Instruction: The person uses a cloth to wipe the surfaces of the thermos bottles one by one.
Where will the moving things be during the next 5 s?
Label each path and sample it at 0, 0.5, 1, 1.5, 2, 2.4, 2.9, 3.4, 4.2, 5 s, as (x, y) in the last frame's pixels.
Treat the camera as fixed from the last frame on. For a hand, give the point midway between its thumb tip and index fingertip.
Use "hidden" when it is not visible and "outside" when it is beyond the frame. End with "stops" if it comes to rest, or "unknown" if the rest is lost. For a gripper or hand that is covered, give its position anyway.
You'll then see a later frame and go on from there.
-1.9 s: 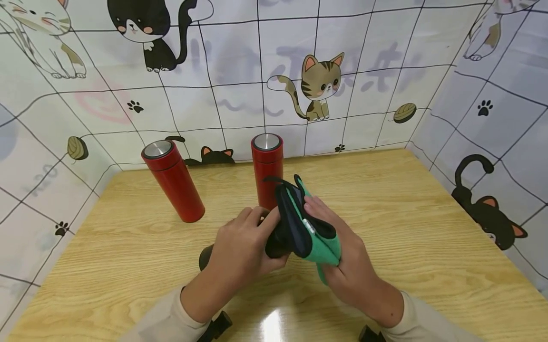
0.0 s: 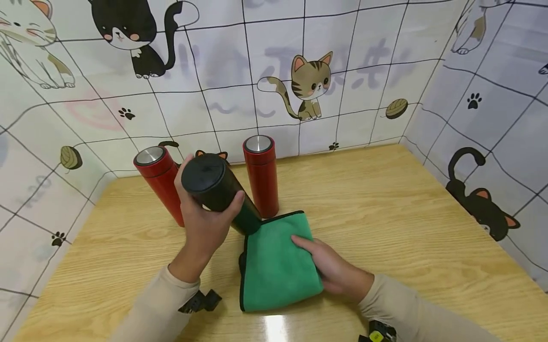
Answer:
black thermos bottle: (226, 199) (221, 182) (219, 178) stops
red thermos bottle with silver lid: (263, 179) (263, 179) (263, 179) (263, 179) (260, 179) (256, 200) (268, 231) stops
green cloth with black trim: (279, 262) (300, 241) (312, 227) (322, 216) (326, 200) (313, 199) (309, 221) (304, 231) (307, 228) (303, 236)
left hand: (221, 174) (216, 153) (213, 150) (254, 176) (263, 162) (261, 184) (274, 216) (275, 218) stops
right hand: (289, 240) (312, 224) (326, 210) (336, 200) (340, 187) (326, 192) (309, 219) (294, 236) (302, 230) (300, 241)

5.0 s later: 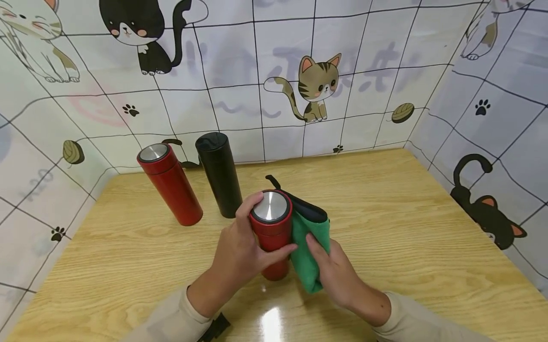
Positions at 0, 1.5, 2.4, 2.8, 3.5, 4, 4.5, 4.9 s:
green cloth with black trim: (309, 239) (313, 234) (314, 238) (316, 232) (310, 237) (317, 229) (314, 232) (313, 236)
left hand: (281, 223) (272, 217) (286, 221) (285, 219) (278, 217) (287, 217) (289, 214) (283, 213)
right hand: (306, 244) (312, 241) (309, 238) (315, 235) (305, 237) (318, 230) (310, 240) (307, 234)

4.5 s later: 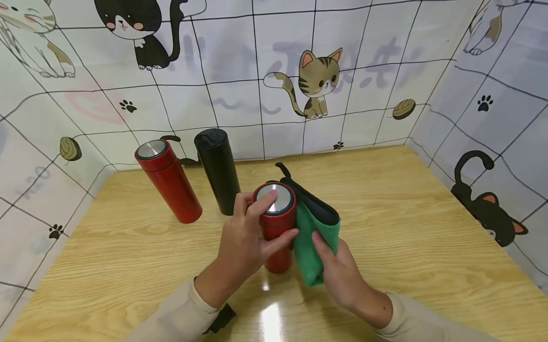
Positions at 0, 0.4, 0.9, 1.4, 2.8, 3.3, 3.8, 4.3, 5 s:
red thermos bottle with silver lid: (277, 229) (278, 229) (281, 229) (278, 227) (281, 225) (284, 226) (285, 235) (269, 227) (253, 225)
green cloth with black trim: (314, 230) (313, 234) (323, 225) (318, 226) (320, 222) (318, 227) (318, 231) (325, 224) (309, 220)
left hand: (289, 212) (284, 212) (289, 212) (288, 209) (288, 210) (285, 209) (296, 221) (290, 218) (280, 216)
right hand: (310, 238) (308, 232) (324, 226) (317, 230) (319, 227) (313, 229) (312, 230) (325, 222) (315, 218)

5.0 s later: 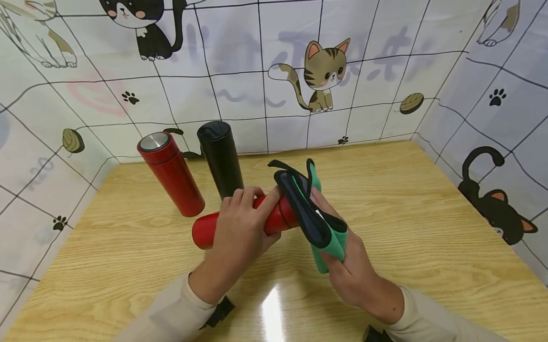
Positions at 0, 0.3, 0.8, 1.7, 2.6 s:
red thermos bottle with silver lid: (257, 220) (262, 225) (260, 225) (284, 226) (253, 217)
green cloth with black trim: (314, 217) (323, 212) (322, 215) (319, 245) (296, 238)
left hand: (284, 212) (291, 217) (288, 214) (297, 215) (259, 202)
right hand: (320, 214) (324, 210) (326, 212) (315, 222) (306, 218)

